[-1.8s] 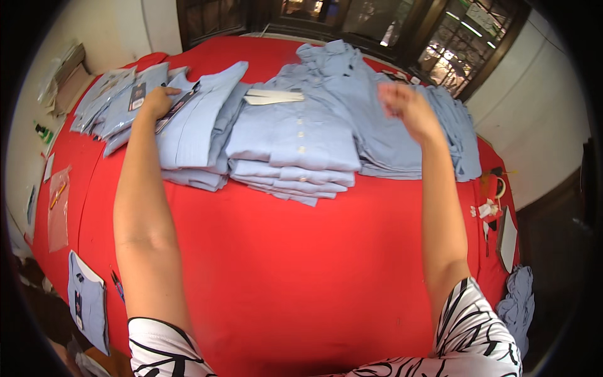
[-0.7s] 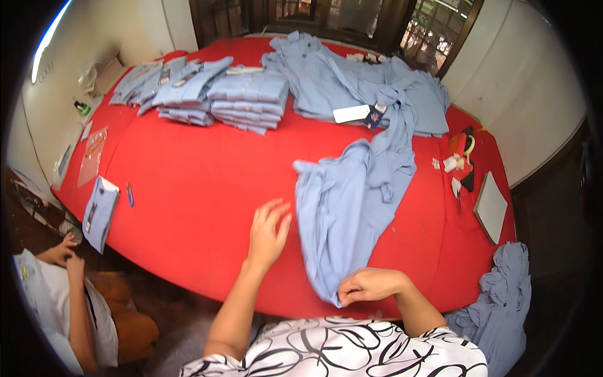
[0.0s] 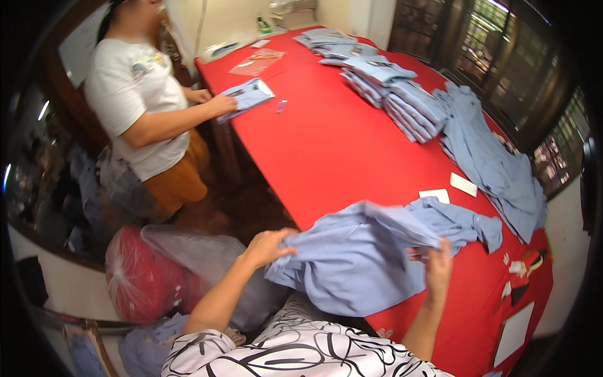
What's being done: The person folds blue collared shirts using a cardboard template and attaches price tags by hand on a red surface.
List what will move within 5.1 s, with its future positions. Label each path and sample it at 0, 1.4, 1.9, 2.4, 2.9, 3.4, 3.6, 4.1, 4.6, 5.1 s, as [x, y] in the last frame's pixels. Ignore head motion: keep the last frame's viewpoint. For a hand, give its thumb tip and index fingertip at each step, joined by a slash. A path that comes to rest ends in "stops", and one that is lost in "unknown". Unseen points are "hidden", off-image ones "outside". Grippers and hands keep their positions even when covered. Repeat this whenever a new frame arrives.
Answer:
light blue collared shirt: [363, 254] [383, 235] [361, 209] stops
left hand: [296, 249]/[293, 232] [411, 330]/[423, 320] [343, 206]/[342, 186] [335, 196]/[336, 173] stops
right hand: [430, 246]/[428, 239] [497, 247]/[506, 243] [470, 251]/[480, 250] [482, 262]/[493, 262] [480, 260]/[493, 260] [481, 260]/[494, 260] [481, 259]/[493, 259] [480, 254]/[493, 253] stops

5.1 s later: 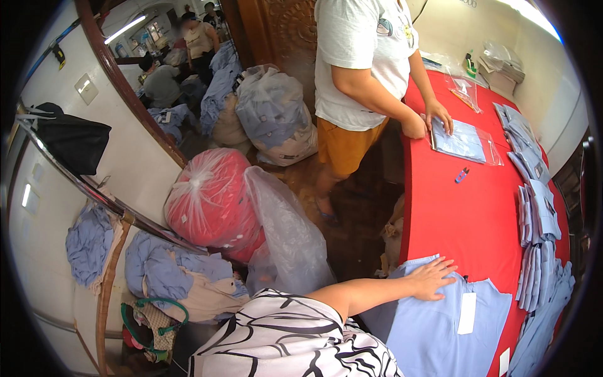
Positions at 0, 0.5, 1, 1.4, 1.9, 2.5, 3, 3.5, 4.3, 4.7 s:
light blue collared shirt: [445, 330] [445, 330] [445, 330] [445, 330] [445, 330] [445, 330] outside outside outside outside

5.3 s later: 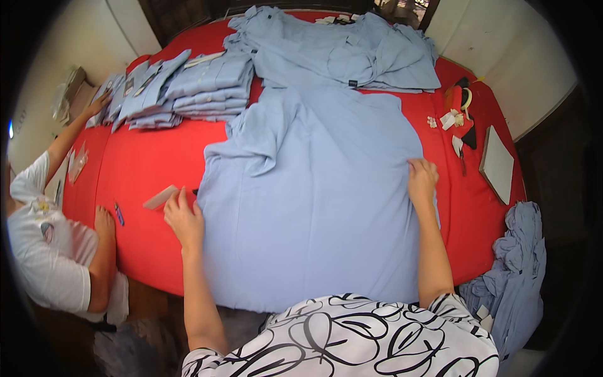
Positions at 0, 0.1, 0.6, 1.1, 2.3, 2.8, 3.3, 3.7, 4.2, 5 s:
light blue collared shirt: [311, 198] [313, 192] [300, 190] [294, 198] [332, 216] [318, 213] [316, 218] [313, 196] [320, 179] [301, 196]
cardboard template sheet: [497, 165] [497, 165] [497, 165] [497, 165] [497, 165] [497, 165] [497, 165] [497, 165] [497, 165] [523, 163]
left hand: [197, 203]/[181, 189] [218, 175]/[205, 153] [182, 162]/[178, 165] [246, 185]/[241, 179] [213, 232]/[195, 222] [202, 277]/[193, 264] [205, 227]/[197, 213] [181, 151]/[181, 155] [191, 141]/[187, 152] [240, 174]/[231, 155]
right hand: [409, 168]/[409, 159] [395, 139]/[392, 130] [379, 110]/[380, 99] [250, 150]/[248, 137] [438, 215]/[448, 205] [423, 287]/[435, 278] [424, 250]/[431, 240] [419, 192]/[422, 182] [403, 100]/[410, 97] [518, 172]/[520, 174]

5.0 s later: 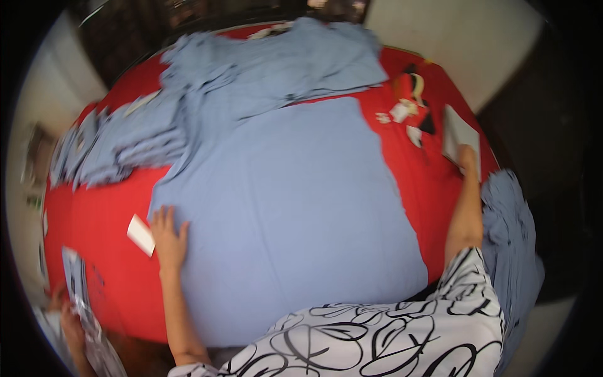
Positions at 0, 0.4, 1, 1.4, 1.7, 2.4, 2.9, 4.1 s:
cardboard template sheet: [462, 138] [287, 163] [191, 257] [188, 257] [190, 255] [190, 253] [153, 284] [153, 284]
left hand: [183, 223]/[170, 206] [174, 285]/[158, 273] [161, 306]/[153, 300] [158, 308]/[146, 301] [163, 309]/[150, 303] [198, 259]/[175, 246] [199, 260]/[168, 248] [196, 257]/[157, 246]
right hand: [458, 147]/[461, 148] [389, 178]/[374, 160] [219, 203]/[213, 201] [216, 202]/[209, 198] [215, 202]/[208, 198] [218, 204]/[209, 200] [195, 334]/[185, 347] [235, 206]/[228, 198]

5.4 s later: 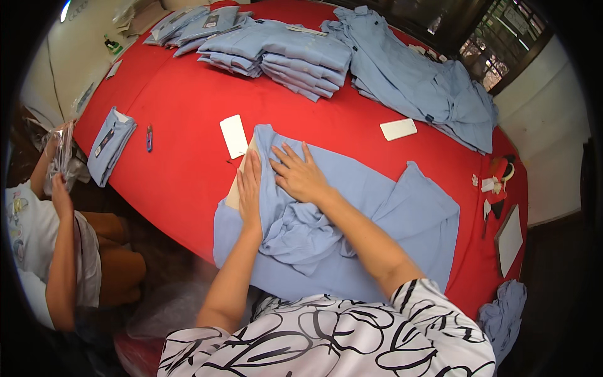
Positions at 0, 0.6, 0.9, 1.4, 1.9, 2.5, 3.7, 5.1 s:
light blue collared shirt: [339, 226] [351, 234] [356, 238] [350, 233] [336, 231] [345, 225] [340, 241] [332, 239]
left hand: [268, 179]/[260, 155] [265, 182]/[269, 177] [266, 182]/[269, 178] [266, 190]/[269, 163] [255, 164]/[269, 148] [275, 139]/[265, 127] [246, 204]/[262, 190] [256, 209]/[254, 200]
right hand: [277, 178]/[273, 158] [465, 206]/[468, 199] [456, 277]/[458, 269] [464, 209]/[467, 216] [460, 214]/[462, 211] [461, 216]/[468, 218] [393, 231]/[401, 216] [297, 297]/[301, 292]

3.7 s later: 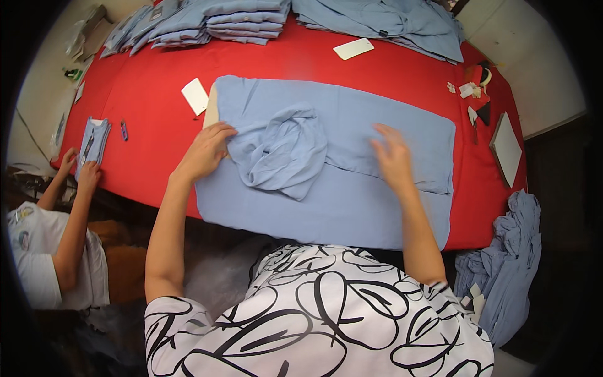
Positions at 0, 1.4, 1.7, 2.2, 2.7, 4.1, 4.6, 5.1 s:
light blue collared shirt: [325, 165] [319, 172] [326, 166] [326, 139] [344, 142] [342, 128] [327, 127] [315, 119]
left hand: [223, 151]/[235, 132] [234, 153]/[230, 145] [249, 151]/[259, 149] [240, 107]/[249, 121] [242, 141]/[234, 128] [224, 108]/[217, 101] [236, 115]/[226, 99] [236, 111]/[225, 106]
right hand: [377, 141]/[381, 125] [302, 243]/[306, 238] [278, 251]/[279, 239] [317, 75]/[286, 82] [387, 229]/[394, 214] [434, 149]/[438, 137] [282, 96]/[272, 88] [308, 24]/[302, 27]

